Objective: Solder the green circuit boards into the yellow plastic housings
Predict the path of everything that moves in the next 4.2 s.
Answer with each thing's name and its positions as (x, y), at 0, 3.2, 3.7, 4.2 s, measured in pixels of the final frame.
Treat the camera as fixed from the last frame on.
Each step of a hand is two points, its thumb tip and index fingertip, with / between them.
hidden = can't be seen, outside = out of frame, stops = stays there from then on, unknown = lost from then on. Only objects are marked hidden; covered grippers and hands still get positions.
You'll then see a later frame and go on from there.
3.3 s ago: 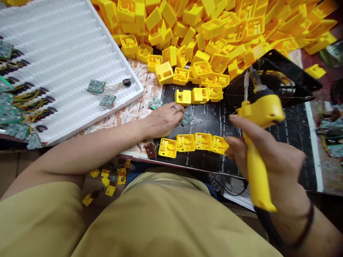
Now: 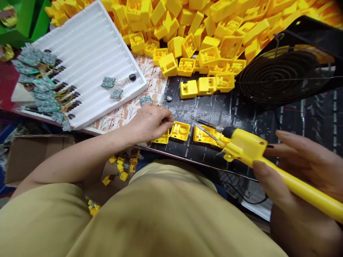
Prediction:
yellow soldering gun: (251, 150) (222, 157) (236, 153) (265, 130)
left hand: (170, 123)/(169, 125) (172, 129)/(166, 132) (173, 131)/(168, 132) (185, 143)/(191, 121)
right hand: (253, 156)/(277, 133) (230, 173)/(235, 172) (243, 168)/(243, 161) (232, 147)/(230, 139)

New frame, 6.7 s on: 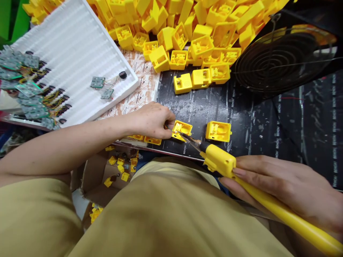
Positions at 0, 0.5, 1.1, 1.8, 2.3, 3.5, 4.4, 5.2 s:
yellow soldering gun: (224, 163) (230, 161) (233, 152) (219, 154) (230, 154) (281, 126) (227, 122) (240, 119)
yellow plastic housing: (219, 131) (219, 131) (219, 131) (219, 131) (219, 131) (219, 131) (208, 135) (212, 132)
yellow plastic housing: (183, 84) (183, 84) (183, 84) (183, 84) (183, 84) (183, 84) (183, 84) (157, 124)
yellow plastic housing: (202, 79) (202, 79) (202, 79) (202, 79) (202, 79) (202, 79) (202, 79) (177, 126)
left hand: (166, 130)/(166, 132) (168, 131)/(167, 132) (171, 121)/(174, 121) (171, 124)/(171, 125) (170, 125)/(170, 126) (178, 135)/(196, 112) unknown
right hand: (229, 176)/(230, 175) (231, 179)/(237, 174) (236, 163)/(240, 141) (224, 166)/(226, 167) (236, 168)/(241, 168) (234, 146)/(235, 134) (204, 139)/(208, 131) (205, 139)/(215, 125)

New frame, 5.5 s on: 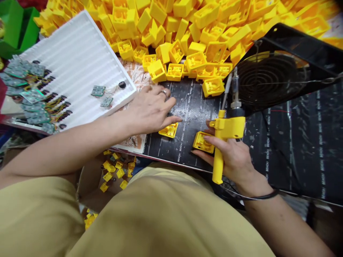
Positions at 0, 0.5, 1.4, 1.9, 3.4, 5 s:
yellow soldering gun: (227, 130) (227, 131) (204, 133) (205, 133) (202, 124) hidden
yellow plastic housing: (204, 142) (205, 142) hidden hidden (196, 147) (204, 143)
yellow plastic housing: (150, 126) (144, 113) (155, 126) (159, 134) (162, 143) (165, 141)
yellow plastic housing: (169, 130) (178, 131) (184, 142) stops
green circuit board with buzzer: (98, 91) (98, 91) (98, 91) (98, 91) (115, 109) (125, 120)
left hand: (180, 120)/(170, 105) (173, 142)/(184, 145) (154, 118)/(162, 111) (161, 139)/(166, 131) (122, 102)/(125, 93) (158, 134)/(159, 136)
right hand: (197, 150)/(205, 138) (200, 150)/(205, 140) (186, 151)/(184, 144) (187, 151)/(186, 142) (175, 152)/(177, 135) unknown

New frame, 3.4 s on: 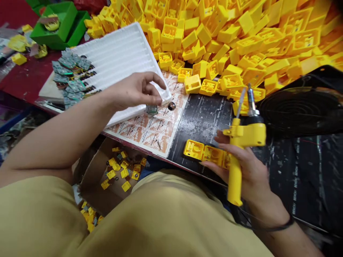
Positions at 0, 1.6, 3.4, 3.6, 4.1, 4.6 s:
yellow soldering gun: (244, 139) hidden (258, 145) (229, 137) (273, 153) (261, 185)
yellow plastic housing: (227, 161) (237, 158) (230, 162) (231, 161) (233, 159) (241, 159)
green circuit board with buzzer: (152, 109) (155, 121) stops
left hand: (164, 104)/(166, 97) (187, 140)/(186, 142) (190, 134)/(186, 135) (183, 147)/(179, 142) (187, 146)/(187, 148) (189, 145)/(185, 148)

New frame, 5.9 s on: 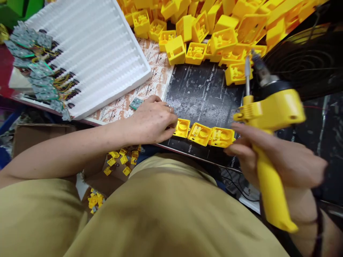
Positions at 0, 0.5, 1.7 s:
yellow soldering gun: (226, 136) (218, 121) (228, 157)
yellow plastic housing: (221, 137) (199, 133) (207, 133)
yellow plastic housing: (200, 133) (200, 133) (184, 128)

